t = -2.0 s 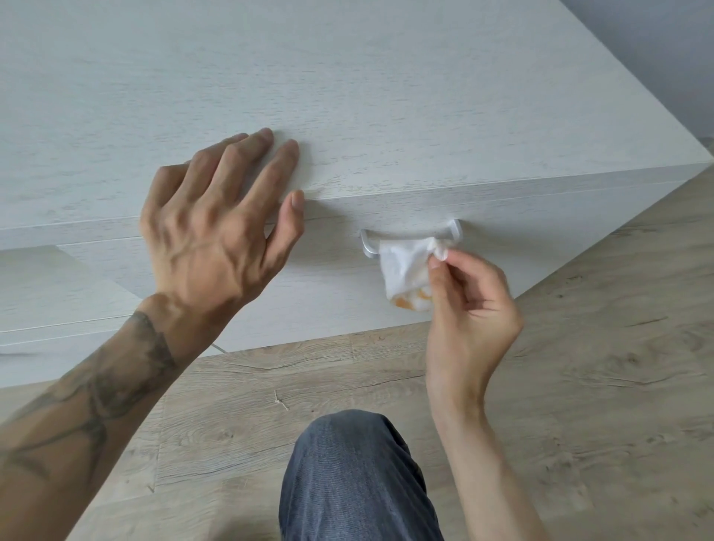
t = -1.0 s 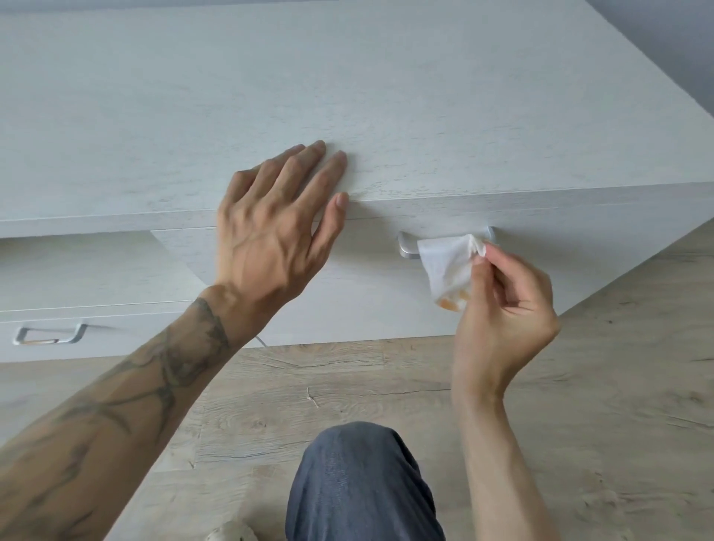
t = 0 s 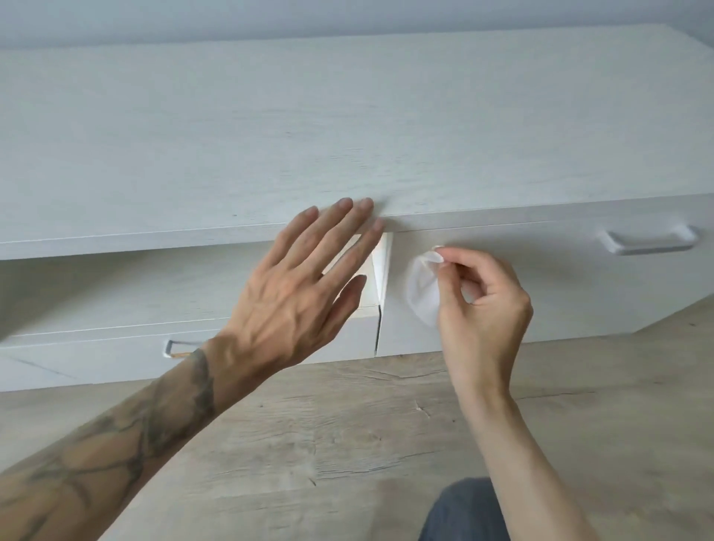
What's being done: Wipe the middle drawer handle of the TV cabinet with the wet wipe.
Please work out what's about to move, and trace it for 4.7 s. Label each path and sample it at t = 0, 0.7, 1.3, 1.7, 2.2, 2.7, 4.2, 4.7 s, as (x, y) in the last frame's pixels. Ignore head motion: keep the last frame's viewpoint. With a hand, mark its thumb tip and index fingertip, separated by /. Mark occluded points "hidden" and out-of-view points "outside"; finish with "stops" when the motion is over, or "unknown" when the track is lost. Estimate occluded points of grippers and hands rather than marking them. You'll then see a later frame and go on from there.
stained white wet wipe: (423, 287) (213, 336) (202, 353) (195, 342) (208, 343) (171, 341) (147, 349) (188, 349)
left hand: (354, 264)/(366, 213) (123, 310)/(134, 277) (122, 327)/(129, 295) stops
right hand: (447, 266)/(439, 258) (231, 314)/(216, 306) (199, 360)/(206, 344) (194, 353)/(192, 343) (207, 354)/(209, 344) (171, 355)/(162, 349) (159, 345)/(157, 347) (192, 354)/(193, 345)

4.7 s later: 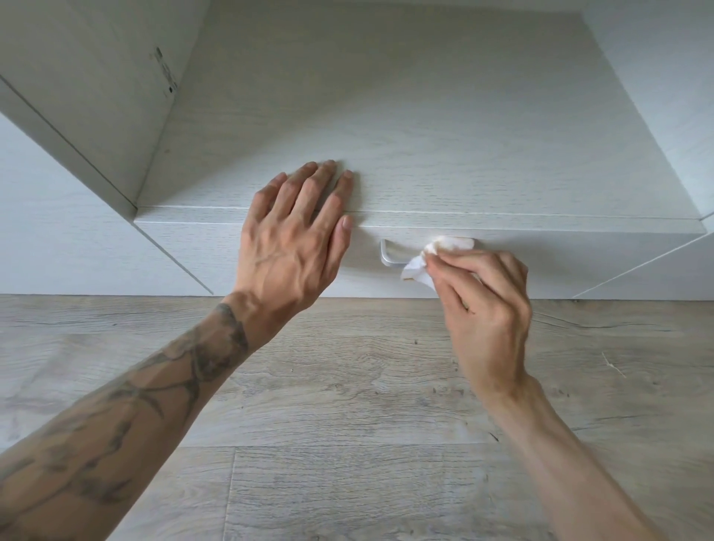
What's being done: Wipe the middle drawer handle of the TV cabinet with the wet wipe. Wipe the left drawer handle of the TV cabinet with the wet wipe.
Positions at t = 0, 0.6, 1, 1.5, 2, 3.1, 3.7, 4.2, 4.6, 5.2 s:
stained white wet wipe: (430, 257) (466, 253) (445, 246) (458, 257) (452, 264) (407, 257) (374, 256) (396, 257) (481, 260) (443, 281)
left hand: (341, 211)/(335, 168) (341, 210)/(337, 167) (340, 210)/(336, 167) (340, 211)/(336, 168) (341, 210)/(337, 168) (341, 212)/(337, 169) (342, 210)/(336, 167) (340, 211)/(336, 170) (340, 211)/(336, 170) (332, 246)/(330, 201)
right hand: (437, 264)/(438, 251) (512, 256)/(506, 245) (479, 261)/(478, 244) (472, 266)/(475, 259) (470, 248)/(474, 245) (414, 272)/(415, 253) (382, 251)/(377, 250) (398, 265)/(395, 257) (492, 264)/(500, 243) (457, 265)/(454, 248)

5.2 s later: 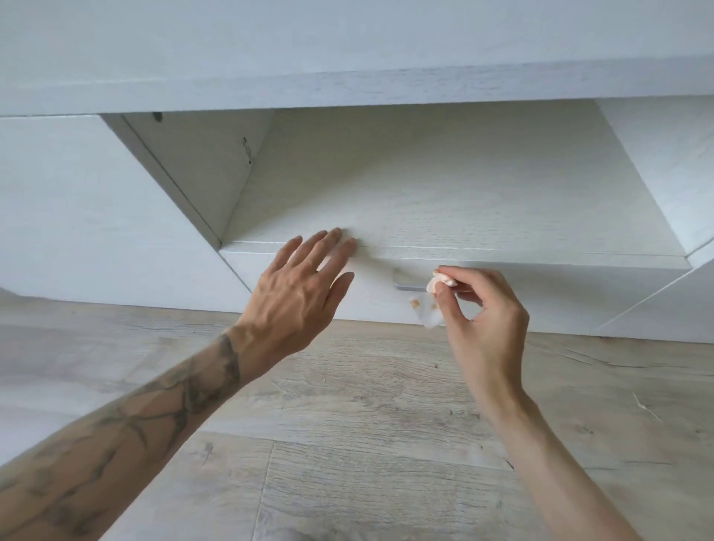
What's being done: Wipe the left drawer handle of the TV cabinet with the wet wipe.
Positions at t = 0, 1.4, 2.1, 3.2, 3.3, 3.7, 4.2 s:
stained white wet wipe: (432, 299) outside outside outside outside outside outside
left hand: (345, 270)/(347, 237) outside outside outside stops
right hand: (443, 286)/(440, 273) outside outside outside outside outside outside

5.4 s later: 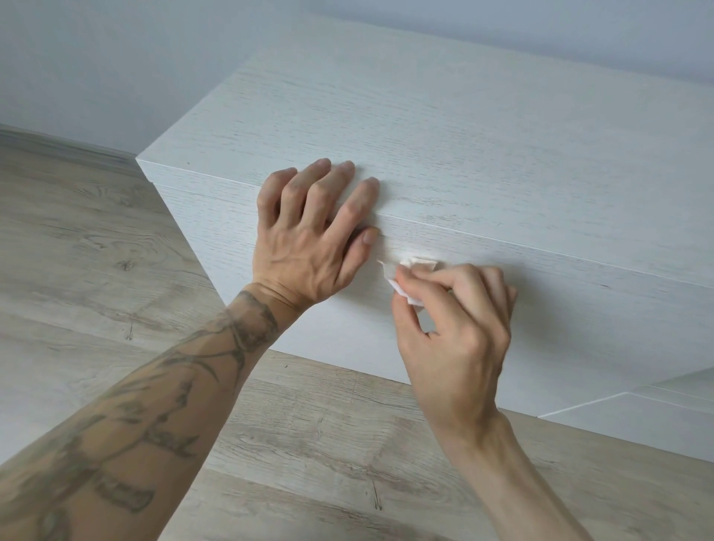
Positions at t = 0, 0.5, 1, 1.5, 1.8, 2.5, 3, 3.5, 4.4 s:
stained white wet wipe: (407, 278) (417, 280) (505, 304) (493, 314) (500, 310) (495, 307) (464, 283) (440, 272) hidden
right hand: (416, 274)/(403, 273) (429, 282)/(419, 277) (531, 312)/(525, 299) (510, 312)/(509, 294) (513, 306)/(508, 290) (512, 314)/(518, 293) (472, 296)/(467, 289) (442, 286)/(431, 283) unknown

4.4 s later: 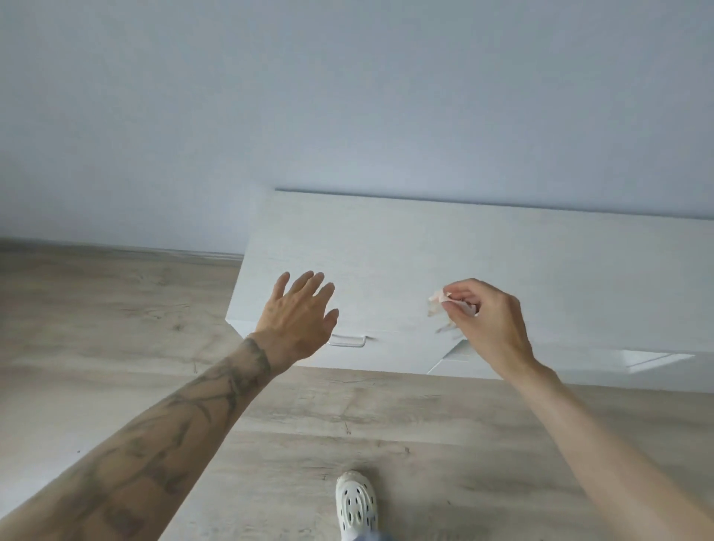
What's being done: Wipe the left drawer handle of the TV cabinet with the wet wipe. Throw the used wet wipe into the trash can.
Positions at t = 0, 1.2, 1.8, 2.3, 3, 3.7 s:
stained white wet wipe: (444, 307) hidden hidden hidden outside hidden

